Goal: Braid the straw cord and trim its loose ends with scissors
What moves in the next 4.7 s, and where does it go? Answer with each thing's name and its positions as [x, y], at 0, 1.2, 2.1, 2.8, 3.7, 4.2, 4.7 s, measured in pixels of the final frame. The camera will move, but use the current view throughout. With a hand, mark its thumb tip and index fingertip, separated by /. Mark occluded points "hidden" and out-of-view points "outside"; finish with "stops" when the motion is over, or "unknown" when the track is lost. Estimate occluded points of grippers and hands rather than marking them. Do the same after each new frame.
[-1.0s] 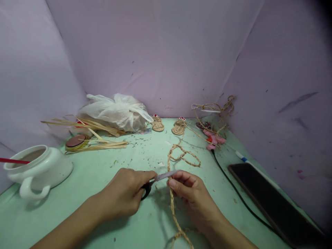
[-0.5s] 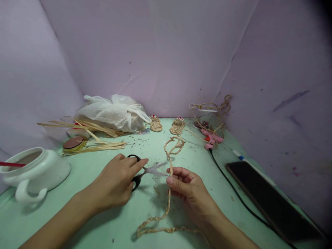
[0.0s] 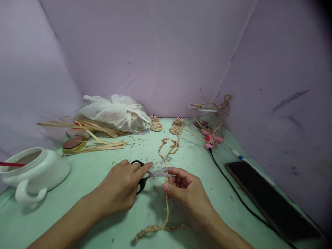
black-handled scissors: [150, 175] [146, 171] [148, 175] [151, 176] [147, 175] [155, 193] [153, 176]
braided straw cord: [167, 185] [169, 180] [167, 183] [169, 181] [151, 199] [177, 175] [156, 171]
left hand: [133, 182]/[151, 165] [126, 178]/[147, 162] [127, 185]/[150, 166] [134, 186]/[152, 166] [158, 191]/[153, 175] [154, 215]/[162, 200] [157, 191]/[157, 178]
right hand: [162, 186]/[165, 172] [167, 182]/[167, 166] [165, 186]/[165, 176] [167, 180]/[168, 167] [149, 223]/[149, 211] [195, 133]/[194, 131] [174, 141]/[168, 147]

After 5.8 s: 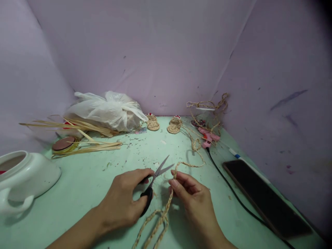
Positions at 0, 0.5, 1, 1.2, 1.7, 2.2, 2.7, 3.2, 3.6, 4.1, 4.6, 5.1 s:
black-handled scissors: [154, 177] [153, 182] [155, 181] [154, 183] [153, 183] [153, 179] [154, 180] [155, 188] [154, 188] [147, 173] [153, 182] [159, 188]
braided straw cord: [173, 187] [169, 194] [171, 193] [170, 194] [170, 191] [170, 191] [171, 190] [171, 197] [170, 199] [165, 196] [160, 186] [173, 191]
left hand: [146, 193]/[155, 175] [137, 191]/[156, 170] [139, 192]/[156, 172] [137, 193]/[156, 175] [140, 193]/[158, 182] [144, 195]/[155, 177] [142, 197]/[156, 175] [138, 202]/[159, 179] [137, 198]/[159, 182] [146, 187]/[152, 174] [165, 201]/[157, 179] [166, 210]/[158, 190]
right hand: [170, 181]/[170, 173] [167, 190]/[163, 183] [167, 189]/[165, 181] [167, 190]/[164, 185] [169, 187]/[165, 182] [169, 186]/[168, 184] [171, 184]/[170, 183] [168, 194]/[171, 192] [167, 194]/[167, 193] [164, 195]/[166, 195] [170, 178]/[166, 180] [175, 177]/[174, 181]

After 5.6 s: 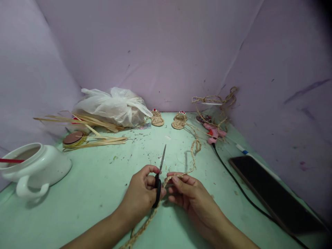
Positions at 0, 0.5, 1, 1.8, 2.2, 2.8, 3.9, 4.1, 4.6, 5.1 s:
black-handled scissors: [159, 175] [164, 179] [164, 178] [162, 175] [161, 176] [162, 180] [156, 165] [148, 159] [164, 179] [162, 179]
braided straw cord: [169, 179] [171, 183] [176, 185] [183, 185] [181, 184] [179, 182] [161, 193] [164, 190] [176, 188] [175, 188]
left hand: [169, 191]/[159, 175] [170, 194]/[163, 181] [167, 192]/[165, 178] [149, 185]/[162, 166] [148, 187]/[163, 167] [149, 190]/[164, 175] [163, 183]/[161, 163] [160, 175]/[155, 159] [150, 197]/[162, 174] [147, 190]/[162, 171]
right hand: [172, 176]/[168, 176] [171, 180]/[167, 177] [172, 178]/[170, 177] [177, 178]/[182, 167] [177, 179]/[182, 163] [177, 178]/[183, 165] [161, 198]/[156, 204] [161, 195]/[162, 201] [172, 180]/[172, 174] [172, 183]/[168, 178]

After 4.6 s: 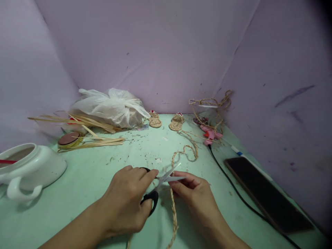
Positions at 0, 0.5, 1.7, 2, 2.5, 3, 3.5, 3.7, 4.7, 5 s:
black-handled scissors: [160, 181] [158, 180] [154, 176] [157, 182] [156, 175] [159, 181] stops
braided straw cord: [172, 189] [171, 189] [173, 182] [173, 181] [176, 184] [173, 187] [171, 188] [171, 187] [169, 186] [172, 182]
left hand: [146, 198]/[158, 175] [143, 191]/[158, 172] [166, 193]/[159, 178] [169, 202]/[162, 186] [145, 189]/[156, 173] [144, 194]/[160, 173] [143, 194]/[160, 173] [144, 193]/[161, 174] [166, 197]/[163, 182] [164, 195]/[161, 182]
right hand: [168, 181]/[168, 175] [168, 184]/[165, 179] [169, 180]/[167, 174] [171, 176]/[171, 171] [171, 178]/[171, 170] [167, 185]/[168, 190] [169, 187]/[172, 199] [168, 187]/[167, 194] [164, 187]/[162, 173] [168, 180]/[166, 174]

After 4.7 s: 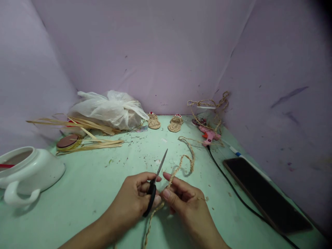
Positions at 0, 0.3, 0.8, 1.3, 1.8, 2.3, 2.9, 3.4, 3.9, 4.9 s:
black-handled scissors: [155, 181] [158, 182] [164, 184] [155, 182] [154, 182] [155, 183] [154, 183] [145, 162] [156, 177] [158, 182]
left hand: [165, 199]/[162, 184] [163, 197]/[160, 183] [161, 202]/[162, 189] [137, 192]/[154, 174] [134, 188]/[154, 175] [137, 192]/[155, 178] [134, 191]/[154, 174] [138, 176]/[147, 167] [148, 195]/[157, 182] [163, 200]/[161, 186]
right hand: [163, 189]/[161, 175] [167, 182]/[165, 175] [167, 183]/[164, 174] [166, 188]/[160, 183] [170, 190]/[166, 188] [168, 191]/[162, 185] [166, 195]/[165, 196] [167, 190]/[166, 178] [166, 190]/[164, 184] [164, 190]/[167, 189]

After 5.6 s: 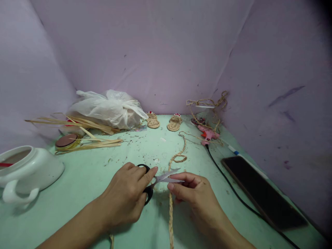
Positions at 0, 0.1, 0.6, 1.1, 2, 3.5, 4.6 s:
black-handled scissors: [157, 180] [157, 180] [156, 182] [151, 175] [165, 197] [120, 158] [120, 158]
braided straw cord: [170, 189] [171, 189] [170, 190] [169, 187] [175, 186] [192, 183] [163, 182]
left hand: [142, 190]/[159, 170] [141, 190]/[158, 170] [139, 192]/[157, 173] [145, 187]/[158, 180] [162, 220]/[163, 201] [172, 246]/[157, 248] [161, 199]/[161, 213]
right hand: [166, 185]/[168, 181] [167, 186]/[167, 181] [166, 189]/[168, 184] [167, 184]/[169, 181] [180, 166]/[182, 162] [204, 122]/[207, 126] [162, 179]/[163, 177]

